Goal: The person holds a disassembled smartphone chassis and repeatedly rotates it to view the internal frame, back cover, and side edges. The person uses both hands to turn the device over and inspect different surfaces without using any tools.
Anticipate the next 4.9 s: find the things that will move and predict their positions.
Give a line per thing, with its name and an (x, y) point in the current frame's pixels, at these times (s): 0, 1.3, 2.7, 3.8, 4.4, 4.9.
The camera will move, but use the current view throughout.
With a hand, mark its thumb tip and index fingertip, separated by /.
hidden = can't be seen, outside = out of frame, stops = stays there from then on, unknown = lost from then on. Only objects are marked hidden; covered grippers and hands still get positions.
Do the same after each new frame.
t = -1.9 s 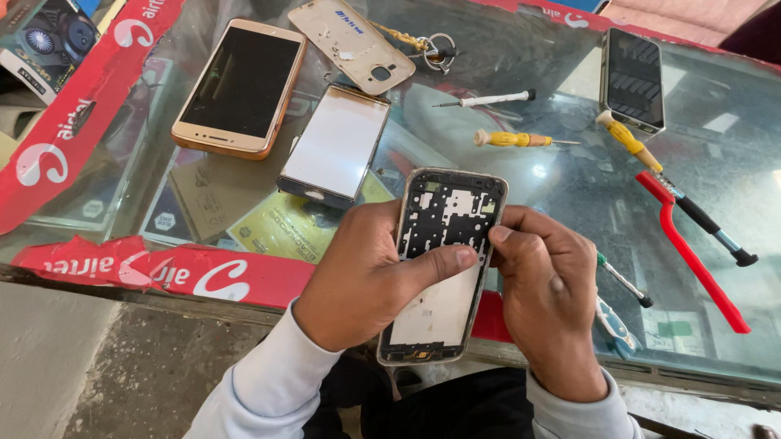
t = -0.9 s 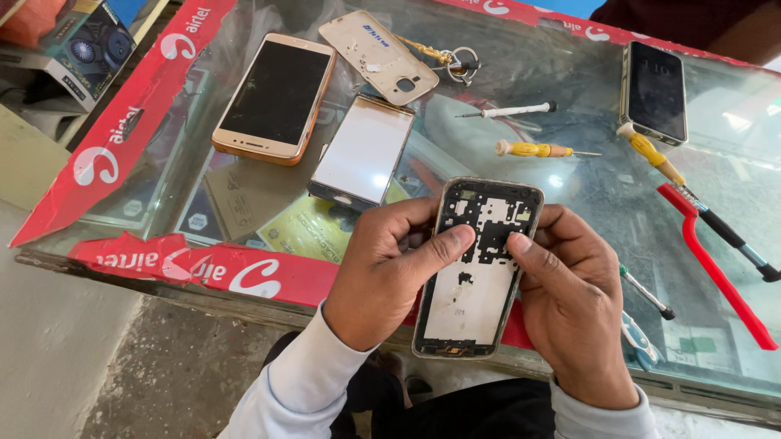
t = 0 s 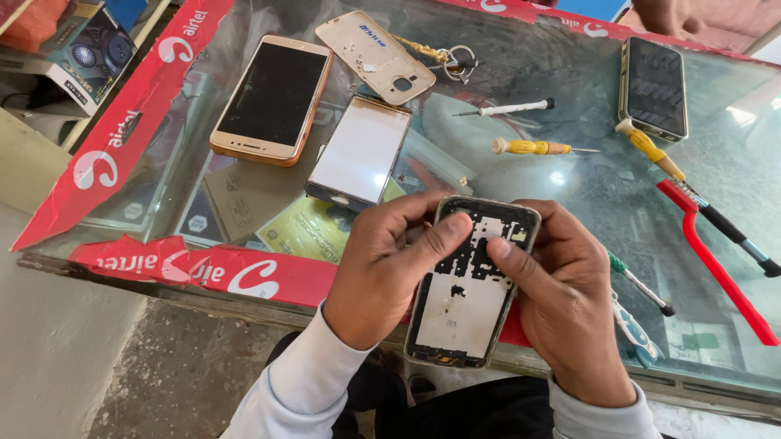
disassembled smartphone chassis: (472, 282) (500, 278) (471, 289) (471, 284) (485, 274) (503, 267)
left hand: (453, 225)/(469, 224) (483, 214)/(489, 256) (431, 204)/(454, 212) (465, 183)/(454, 245) (463, 221)/(472, 212) (464, 205)/(473, 213)
right hand: (499, 243)/(499, 214) (485, 250)/(521, 281) (467, 242)/(472, 247) (453, 256)/(492, 259) (481, 239)/(498, 231) (485, 255)/(501, 237)

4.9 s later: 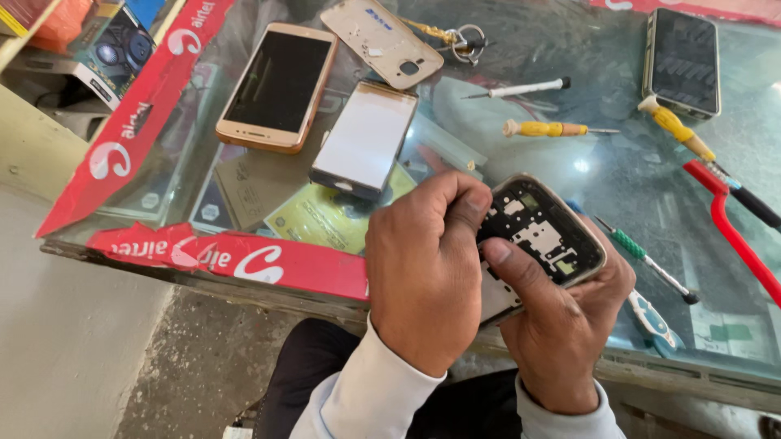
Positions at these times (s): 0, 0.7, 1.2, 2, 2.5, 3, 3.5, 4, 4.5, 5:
disassembled smartphone chassis: (512, 254) (526, 230) (538, 226) (558, 221) (572, 211) (547, 226) (529, 214) (538, 203) (518, 212) (493, 205)
left hand: (472, 191)/(482, 199) (433, 233)/(437, 228) (403, 170)/(437, 193) (414, 166)/(447, 175) (434, 151)/(482, 156) (374, 112)/(431, 201) (368, 117)/(427, 205) (411, 178)/(451, 184) (444, 254)/(450, 193) (434, 243)/(438, 185)
right hand: (494, 242)/(512, 223) (570, 206)/(575, 192) (507, 266)/(530, 210) (520, 258)/(537, 227) (525, 247)/(531, 193) (569, 225)/(544, 189) (584, 192)/(540, 163) (614, 182)/(546, 152) (611, 177)/(542, 148) (564, 197)/(548, 157)

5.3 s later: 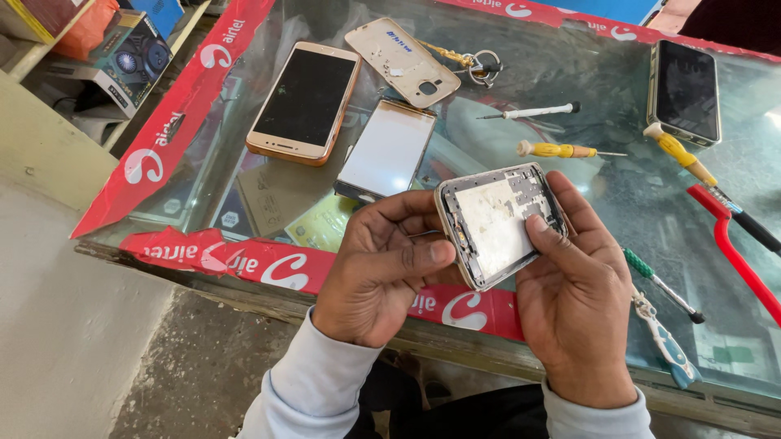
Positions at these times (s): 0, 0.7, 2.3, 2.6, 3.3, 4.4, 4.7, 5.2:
disassembled smartphone chassis: (503, 224) (484, 221) (458, 211) (457, 207) (477, 217) (557, 238) (466, 260) (468, 251)
left hand: (442, 248)/(451, 201) (422, 232)/(436, 192) (396, 205)/(416, 183) (395, 204)/(410, 188) (452, 248)/(439, 207) (546, 225)/(515, 191) (474, 214)/(455, 201) (477, 204)/(452, 177)
right hand: (543, 219)/(547, 174) (516, 232)/(530, 184) (543, 262)/(569, 225) (682, 306)/(750, 281) (508, 257)/(501, 226) (556, 248)/(611, 209) (489, 247)/(514, 200) (488, 231)/(516, 204)

